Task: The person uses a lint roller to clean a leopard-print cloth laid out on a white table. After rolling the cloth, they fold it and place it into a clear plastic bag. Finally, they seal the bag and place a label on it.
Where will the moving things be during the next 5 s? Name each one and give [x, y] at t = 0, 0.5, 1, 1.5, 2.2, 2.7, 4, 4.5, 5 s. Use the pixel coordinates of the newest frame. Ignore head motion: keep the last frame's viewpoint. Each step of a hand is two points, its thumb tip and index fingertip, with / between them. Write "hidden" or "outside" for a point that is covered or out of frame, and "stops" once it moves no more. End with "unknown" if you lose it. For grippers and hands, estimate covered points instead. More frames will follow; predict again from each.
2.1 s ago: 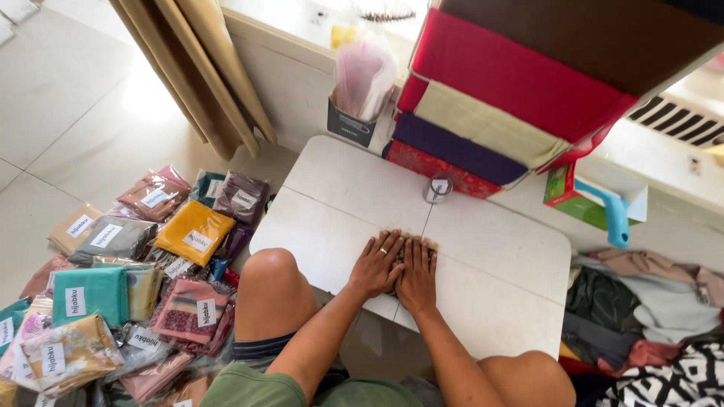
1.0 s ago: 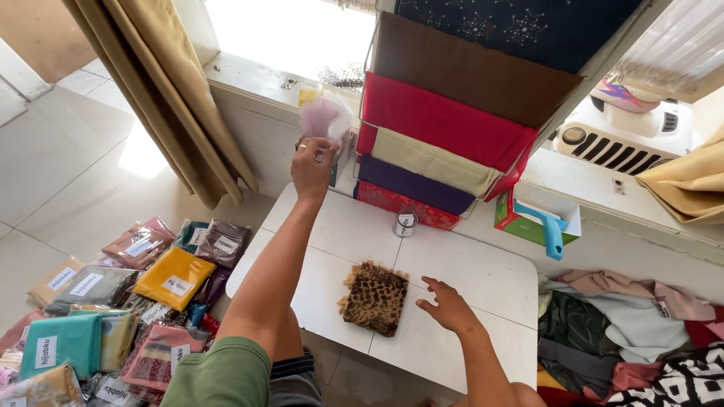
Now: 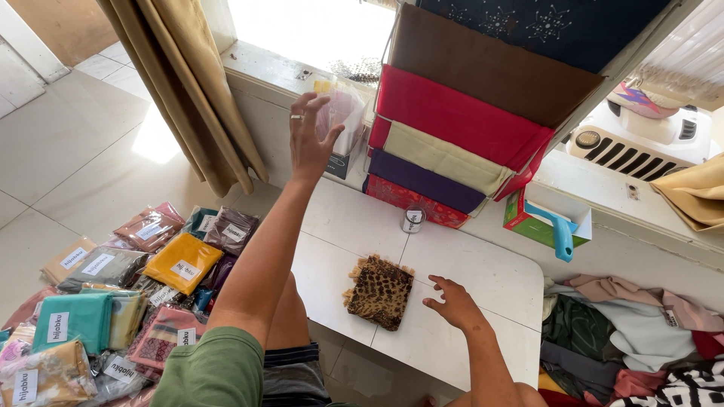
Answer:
clear plastic bag: hidden hidden hidden [342, 109] [384, 264] [384, 267] [356, 254] [376, 264] [373, 251]
left hand: [344, 121]/[329, 97] [346, 128]/[349, 119] [354, 124]/[359, 117] [329, 97]/[333, 99] [381, 306]/[398, 284] [359, 267]/[344, 241] [351, 223]/[353, 220] [376, 254]/[367, 197] [339, 249]/[345, 236]
right hand: [429, 302]/[432, 279] [429, 304]/[432, 281] [430, 304]/[433, 282] [425, 295]/[429, 275] [412, 289]/[412, 275] [428, 291]/[428, 279] [410, 272]/[429, 243] [393, 269]/[401, 245] [393, 265]/[409, 249]

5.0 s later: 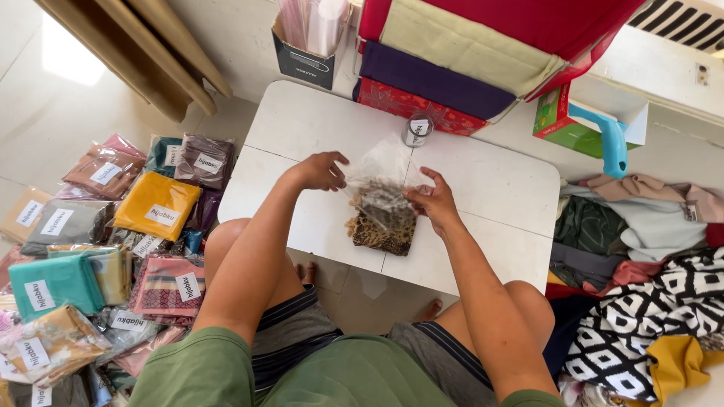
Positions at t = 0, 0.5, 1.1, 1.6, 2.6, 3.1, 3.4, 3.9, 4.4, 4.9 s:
leopard-print cloth with tassels: [384, 219] [384, 219] [384, 219] [382, 216] [463, 205] [475, 205] [463, 205] [450, 217] [453, 219] [450, 224]
clear plastic bag: [382, 183] [398, 189] [383, 183] [320, 175] [376, 199] [412, 228] stops
left hand: [341, 184]/[344, 165] [364, 196]/[382, 159] [331, 182]/[335, 170] [332, 198]/[334, 173] [388, 233]/[398, 204] [412, 251]/[423, 222] [443, 225]/[436, 203] [435, 225]/[440, 192] [437, 228]/[426, 209] [436, 222]/[449, 207]
right hand: [406, 194]/[422, 170] [417, 193]/[439, 172] [397, 202]/[416, 184] [394, 211]/[423, 201] [474, 210]/[486, 197] [485, 213]/[498, 201] [475, 221]/[483, 200] [454, 245]/[462, 211] [455, 236]/[472, 207] [461, 245]/[518, 214]

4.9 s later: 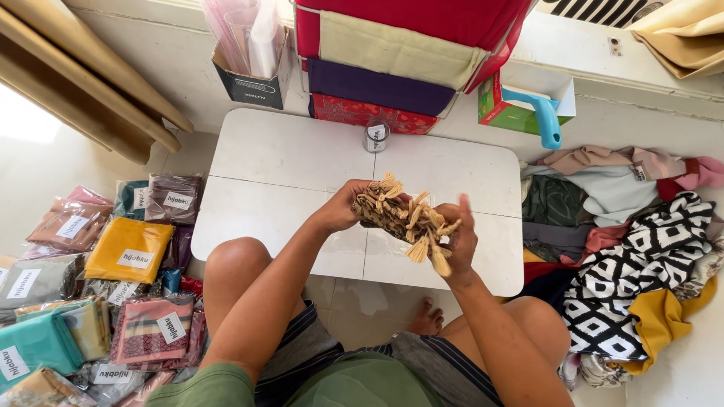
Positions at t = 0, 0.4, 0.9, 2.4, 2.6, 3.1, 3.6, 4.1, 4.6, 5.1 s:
leopard-print cloth with tassels: [402, 216] [405, 212] [409, 218] [419, 215] [456, 209] [435, 237] [421, 248] [412, 241] [411, 233] [408, 230]
clear plastic bag: [371, 220] [371, 220] [371, 220] [371, 220] [380, 224] [358, 220] [354, 217] [358, 213] [353, 200] [359, 208]
left hand: [388, 216]/[398, 201] [375, 215]/[389, 183] [385, 216]/[387, 198] [381, 191]/[374, 179] [372, 233]/[380, 219] [389, 239]/[388, 228] [383, 222]/[384, 220] [390, 220]/[391, 215] [388, 199]/[389, 201] [390, 208]/[391, 207]
right hand: [421, 234]/[467, 196] [418, 233]/[435, 189] [426, 232]/[427, 211] [418, 232]/[421, 205] [447, 221]/[461, 194] [429, 247]/[432, 226] [420, 254]/[422, 230] [409, 250]/[418, 225] [404, 234]/[422, 193] [398, 237]/[416, 191]

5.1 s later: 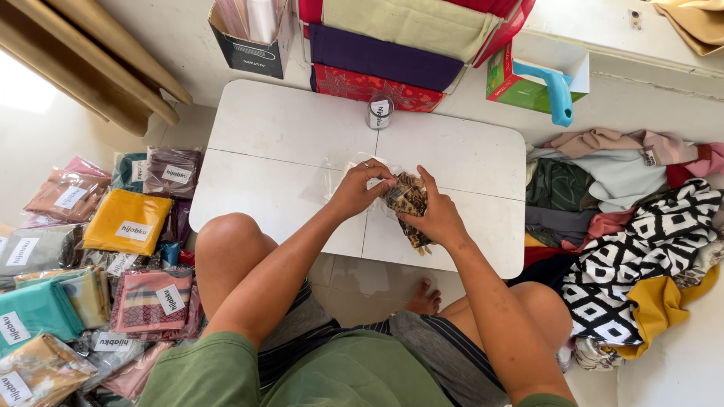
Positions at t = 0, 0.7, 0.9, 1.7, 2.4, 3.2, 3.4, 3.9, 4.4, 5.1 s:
leopard-print cloth with tassels: [409, 207] [404, 195] [396, 194] [396, 210] [403, 207] [396, 204] [399, 195] [395, 187] [397, 184] [409, 161]
clear plastic bag: [360, 181] [350, 148] [352, 156] [358, 170] [378, 169] [392, 175] [381, 168] [385, 160] [383, 159] [404, 156]
left hand: [393, 185]/[393, 183] [374, 163]/[368, 159] [371, 167]/[374, 164] [370, 179]/[396, 185] [380, 182]/[391, 188] [372, 172]/[369, 171] [377, 153]/[378, 161] [385, 181]/[381, 160] [380, 174]/[383, 158] [380, 145]/[388, 135]
right hand: [400, 215]/[419, 168] [394, 208]/[429, 158] [388, 211]/[417, 162] [389, 189]/[413, 169] [417, 186]/[418, 185] [422, 186]/[417, 178] [427, 181]/[421, 172] [412, 190]/[416, 167] [416, 182]/[416, 168] [429, 160]/[433, 148]

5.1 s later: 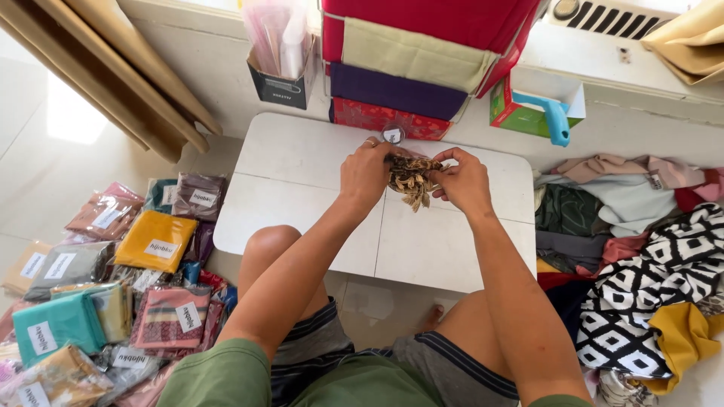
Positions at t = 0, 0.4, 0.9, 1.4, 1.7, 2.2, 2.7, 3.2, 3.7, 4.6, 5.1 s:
leopard-print cloth with tassels: [413, 177] [403, 183] [392, 195] [390, 187] [390, 184] [372, 185] [385, 187] [401, 190] [399, 175] [384, 185] [353, 212]
clear plastic bag: [408, 171] [397, 182] [384, 203] [386, 192] [389, 185] [376, 182] [385, 184] [411, 164] [402, 146] [390, 157] [370, 206]
left hand: [386, 162]/[394, 154] [376, 173]/[377, 167] [370, 175]/[376, 163] [356, 156]/[366, 139] [354, 151]/[366, 137] [351, 139]/[362, 128] [351, 178]/[327, 109] [378, 179]/[389, 166] [385, 166]/[376, 141] [365, 184]/[353, 168] [354, 180]/[348, 155]
right hand: [431, 176]/[435, 165] [424, 182]/[422, 172] [415, 176]/[419, 170] [426, 172]/[427, 157] [422, 170]/[425, 154] [440, 150]/[434, 147] [382, 191]/[384, 174] [412, 188]/[419, 166] [403, 200]/[407, 178] [402, 183]/[403, 168] [366, 228]/[378, 254]

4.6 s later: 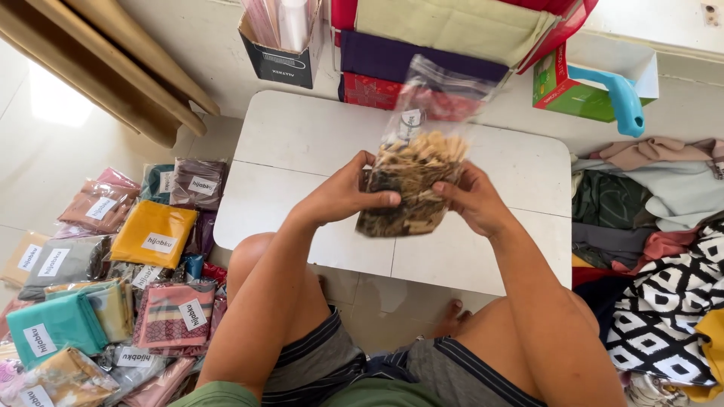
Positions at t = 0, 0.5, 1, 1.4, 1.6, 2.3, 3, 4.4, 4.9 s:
leopard-print cloth with tassels: [412, 184] [373, 208] [373, 208] [373, 208] [373, 208] [373, 208] [382, 211] [386, 214] [391, 218]
clear plastic bag: [421, 153] [392, 203] [392, 203] [392, 203] [392, 203] [392, 203] [396, 205] [386, 209] [390, 214]
white hijabku label: hidden hidden hidden hidden hidden [470, 137] [444, 178] [409, 182] [406, 190]
left hand: [398, 199]/[382, 174] [379, 181]/[372, 149] [395, 208]/[392, 200] [387, 193]/[386, 189] [379, 201]/[378, 195] [392, 186]/[385, 175] [387, 195]/[379, 181] [384, 193]/[377, 173] [393, 194]/[382, 176]
right hand: [436, 187]/[437, 168] [390, 232]/[401, 258] [424, 120]/[423, 117] [409, 108]/[405, 104] [409, 112]/[407, 107] [472, 135]/[463, 125] [450, 175]/[441, 172] [416, 184]/[412, 177] [412, 187]/[408, 182]

